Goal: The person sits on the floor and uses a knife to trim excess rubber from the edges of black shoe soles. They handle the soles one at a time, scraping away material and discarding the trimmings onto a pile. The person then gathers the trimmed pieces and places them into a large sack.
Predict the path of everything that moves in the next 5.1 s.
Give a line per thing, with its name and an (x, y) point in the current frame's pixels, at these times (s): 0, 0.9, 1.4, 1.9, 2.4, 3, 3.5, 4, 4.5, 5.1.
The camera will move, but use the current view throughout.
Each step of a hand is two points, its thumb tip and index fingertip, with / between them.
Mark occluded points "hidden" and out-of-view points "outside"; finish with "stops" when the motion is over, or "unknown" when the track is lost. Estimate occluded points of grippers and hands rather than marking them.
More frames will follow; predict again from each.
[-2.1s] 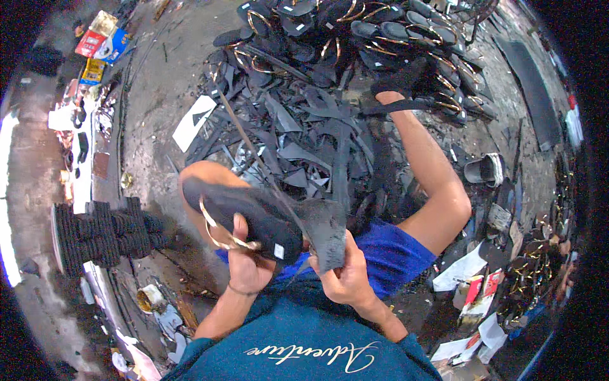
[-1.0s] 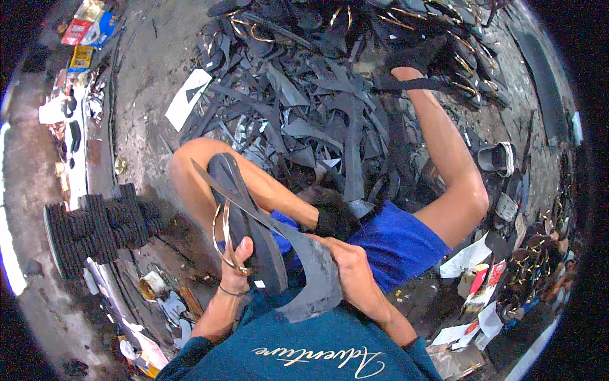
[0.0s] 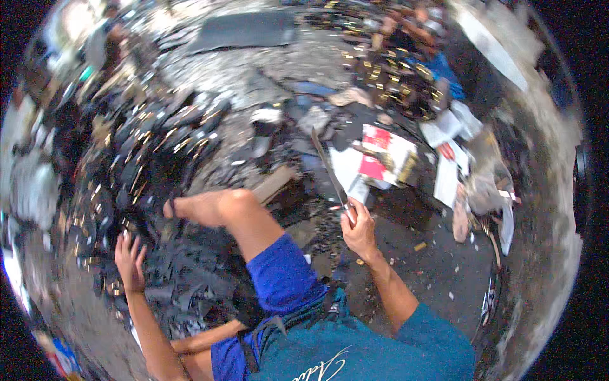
black flip-flop with gold straps: (118, 312) (118, 312) (118, 312) (112, 305) (93, 303) hidden hidden hidden hidden hidden
bunch of black rubber scraps: (190, 281) (190, 281) (190, 281) (190, 281) (190, 281) (194, 291) (199, 301) (194, 314) (182, 337) outside
left hand: (124, 241)/(123, 231) (117, 369)/(106, 361) (142, 367)/(136, 366) (134, 308)/(128, 316) (104, 313)/(107, 314) (151, 321)/(149, 324) (174, 323)/(167, 332) (174, 325)/(177, 334) (177, 356)/(188, 348) unknown
right hand: (346, 213)/(351, 197) (291, 130)/(290, 104) (158, 220)/(163, 203) (231, 196)/(236, 172) (227, 194)/(235, 174) (221, 230)/(225, 205) (198, 270)/(208, 254) (191, 313)/(199, 310) (160, 348)/(167, 335) unknown

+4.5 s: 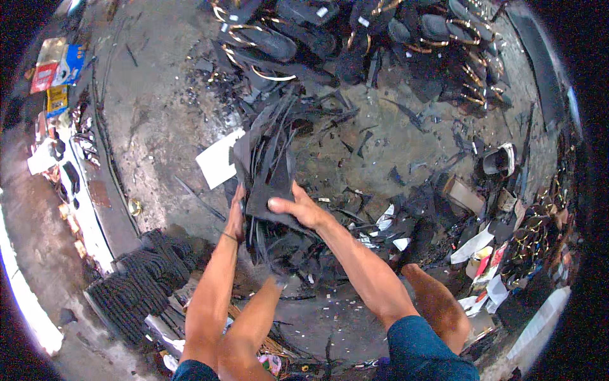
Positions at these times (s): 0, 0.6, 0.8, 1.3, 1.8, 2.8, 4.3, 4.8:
bunch of black rubber scraps: (269, 176) (119, 242) (20, 219) hidden hidden hidden hidden hidden
left hand: (240, 188)/(254, 183) (65, 237)/(111, 218) unknown
right hand: (268, 204)/(271, 175) (70, 304)/(83, 261) unknown

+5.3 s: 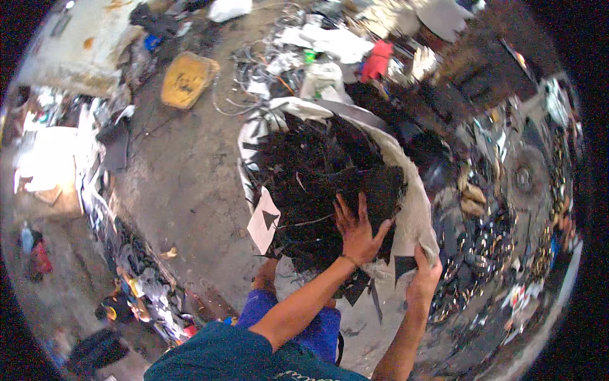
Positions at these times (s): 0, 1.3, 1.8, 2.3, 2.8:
bunch of black rubber scraps: (324, 200) (344, 194) stops
large white sack: (338, 190) (365, 193) (344, 191) (323, 187) (343, 204)
left hand: (387, 220)/(361, 193) (267, 220)/(273, 229) (259, 210)/(250, 216) (255, 210)/(246, 216) (339, 167)/(332, 149)
right hand: (417, 245)/(423, 238) (484, 223)/(488, 226) (439, 237)/(445, 234) (395, 269)/(401, 267) (360, 235)/(384, 231)

